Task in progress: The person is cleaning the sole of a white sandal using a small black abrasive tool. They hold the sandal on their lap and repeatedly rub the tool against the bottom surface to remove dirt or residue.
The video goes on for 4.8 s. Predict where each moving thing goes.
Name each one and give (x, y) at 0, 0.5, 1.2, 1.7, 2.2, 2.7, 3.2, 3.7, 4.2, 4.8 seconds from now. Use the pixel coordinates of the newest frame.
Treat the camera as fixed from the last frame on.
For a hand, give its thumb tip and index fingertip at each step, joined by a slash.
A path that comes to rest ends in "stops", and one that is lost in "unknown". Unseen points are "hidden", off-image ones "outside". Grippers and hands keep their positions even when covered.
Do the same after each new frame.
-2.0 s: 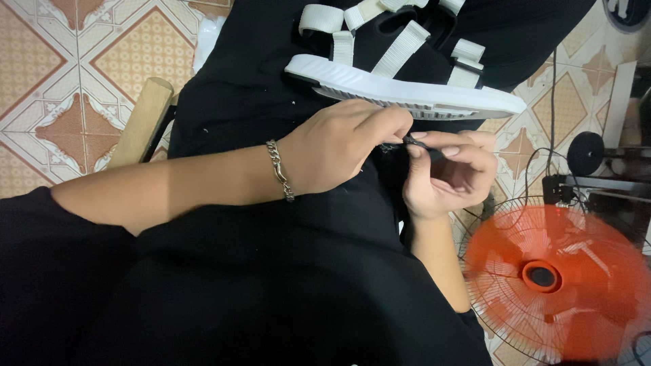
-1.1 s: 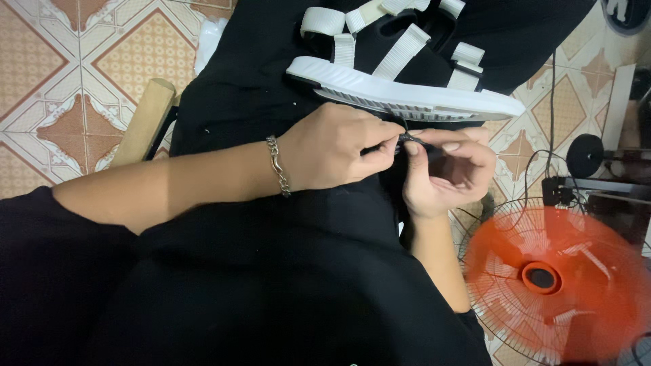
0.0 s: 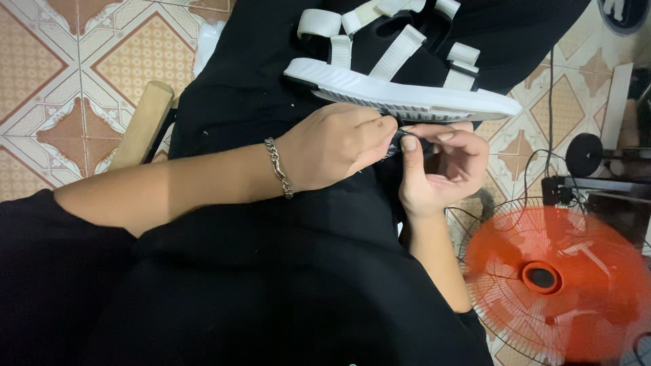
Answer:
left hand: (394, 136)/(388, 135) (394, 128)/(401, 142) (395, 133)/(407, 124) (403, 139)/(418, 121) (398, 147)/(417, 134) (395, 150)/(412, 139) (389, 148)/(408, 140) (393, 145)/(411, 131) (395, 147)/(413, 132) (390, 148)/(408, 134)
right hand: (405, 131)/(442, 139) (413, 131)/(446, 136) (410, 130)/(440, 140) (424, 125)/(436, 126) (417, 140)/(418, 120) (412, 141)/(415, 121) (406, 138)/(408, 117) (420, 134)/(415, 113) (410, 137)/(413, 120) (408, 132)/(408, 117)

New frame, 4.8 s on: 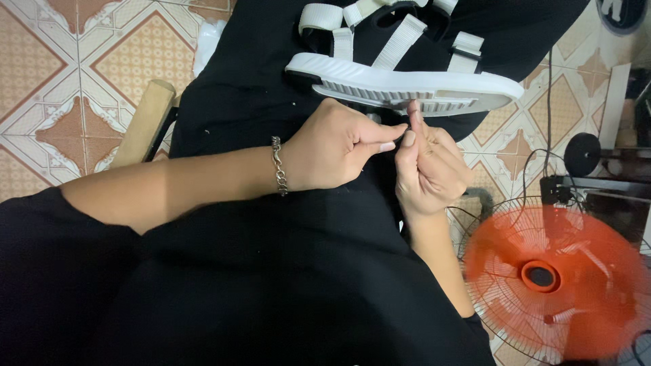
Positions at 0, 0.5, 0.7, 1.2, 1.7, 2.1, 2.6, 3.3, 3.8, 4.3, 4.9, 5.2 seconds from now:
left hand: (390, 146)/(409, 132) (397, 142)/(413, 125) (398, 140)/(415, 124) (392, 141)/(410, 127) (397, 135)/(413, 120) (396, 132)/(410, 116) (394, 129)/(412, 120) (387, 128)/(404, 122) (386, 129)/(401, 121) (381, 127)/(390, 113) (394, 130)/(400, 140) (392, 131)/(395, 142)
right hand: (408, 130)/(409, 115) (422, 130)/(421, 112) (415, 131)/(418, 115) (410, 130)/(411, 117) (422, 125)/(422, 109) (415, 126)/(416, 110) (410, 126)/(414, 117) (404, 124)/(402, 119) (413, 124)/(413, 124) (407, 126)/(411, 116) (399, 131)/(404, 126) (400, 131)/(403, 129)

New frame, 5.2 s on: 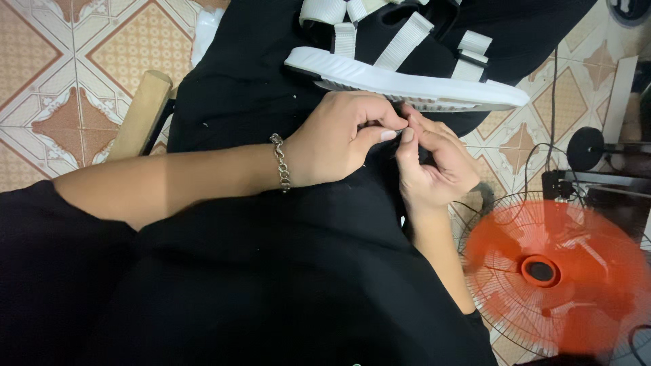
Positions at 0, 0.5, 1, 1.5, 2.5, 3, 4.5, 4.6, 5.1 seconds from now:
small curved black rubber piece: (397, 138) (399, 138) (397, 138) (396, 137) (396, 137) (400, 137) (408, 122) (409, 120) (403, 127)
left hand: (396, 126)/(399, 137) (396, 125)/(400, 136) (396, 124)/(400, 135) (394, 126)/(403, 130) (394, 123)/(405, 126) (394, 125)/(405, 124) (390, 108)/(406, 95) (391, 109)/(409, 96) (388, 109)/(395, 116)
right hand: (403, 126)/(407, 124) (414, 122)/(409, 119) (408, 126)/(407, 122) (410, 122)/(409, 120) (405, 126)/(406, 121) (417, 113)/(413, 109) (424, 130)/(444, 109) (428, 125)/(443, 104) (420, 128)/(438, 111)

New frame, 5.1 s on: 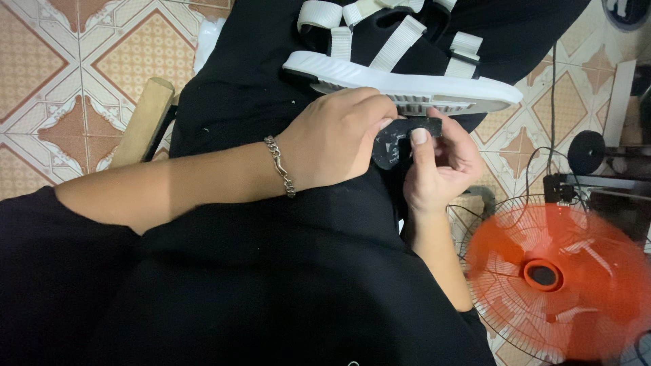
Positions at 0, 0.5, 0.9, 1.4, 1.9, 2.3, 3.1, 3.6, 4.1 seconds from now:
left hand: (386, 113)/(393, 120) (373, 113)/(388, 116) (370, 111)/(387, 116) (385, 107)/(396, 116) (369, 115)/(377, 124) (373, 113)/(381, 123) (394, 121)/(399, 116) (393, 117)/(401, 113) (392, 116)/(400, 120)
right hand: (418, 132)/(435, 115) (405, 134)/(430, 121) (407, 132)/(432, 120) (421, 129)/(444, 120) (407, 134)/(432, 127) (401, 132)/(427, 123) (431, 123)/(453, 113) (415, 131)/(438, 108) (403, 135)/(435, 105)

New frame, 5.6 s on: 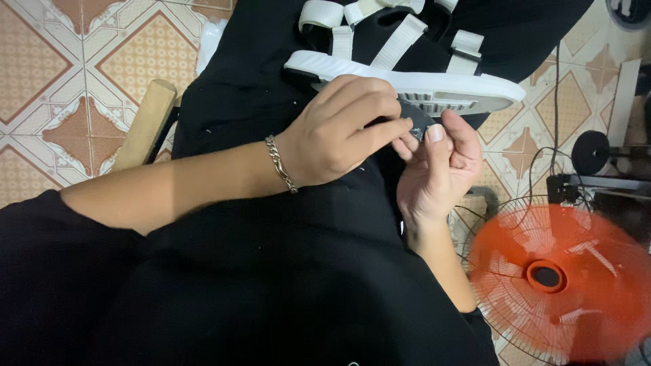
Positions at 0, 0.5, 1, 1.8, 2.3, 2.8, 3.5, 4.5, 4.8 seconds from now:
left hand: (401, 124)/(408, 121) (400, 119)/(403, 120) (399, 119)/(402, 123) (398, 103)/(398, 109) (402, 112)/(388, 121) (400, 117)/(413, 120) (393, 108)/(387, 119) (392, 112)/(408, 115) (388, 122)/(395, 126)
right hand: (435, 132)/(447, 117) (430, 133)/(439, 115) (433, 130)/(442, 112) (431, 135)/(440, 121) (426, 135)/(438, 120) (435, 134)/(446, 121) (424, 134)/(435, 116) (423, 126)/(443, 104) (420, 132)/(435, 111)

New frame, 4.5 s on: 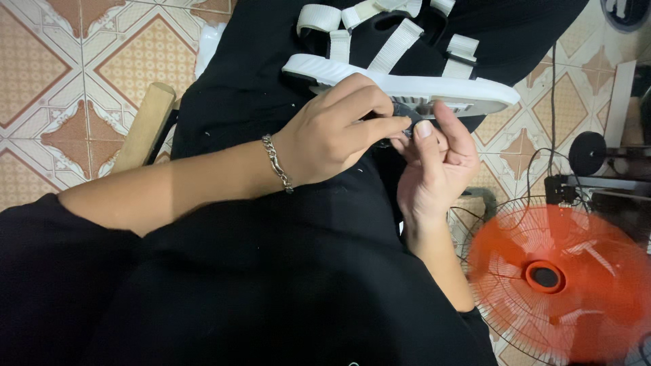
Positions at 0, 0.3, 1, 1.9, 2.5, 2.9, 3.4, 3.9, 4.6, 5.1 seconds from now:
small curved black rubber piece: (405, 113) (403, 119) (407, 121) (392, 110) (391, 110) (390, 115) (396, 111) (395, 115) (396, 115) (394, 122)
left hand: (391, 114)/(406, 117) (386, 124)/(393, 127) (394, 116)/(390, 126) (388, 116)/(397, 102) (392, 122)/(398, 112) (387, 119)/(390, 118) (389, 114)/(388, 129) (386, 118)/(386, 134) (389, 115)/(392, 126) (392, 118)/(396, 136)
right hand: (421, 127)/(440, 106) (418, 133)/(432, 112) (425, 135)/(445, 114) (446, 122)/(451, 118) (406, 120)/(443, 104) (402, 120)/(439, 93) (414, 122)/(439, 93) (395, 119)/(428, 101) (407, 116)/(422, 111) (402, 125)/(401, 115)

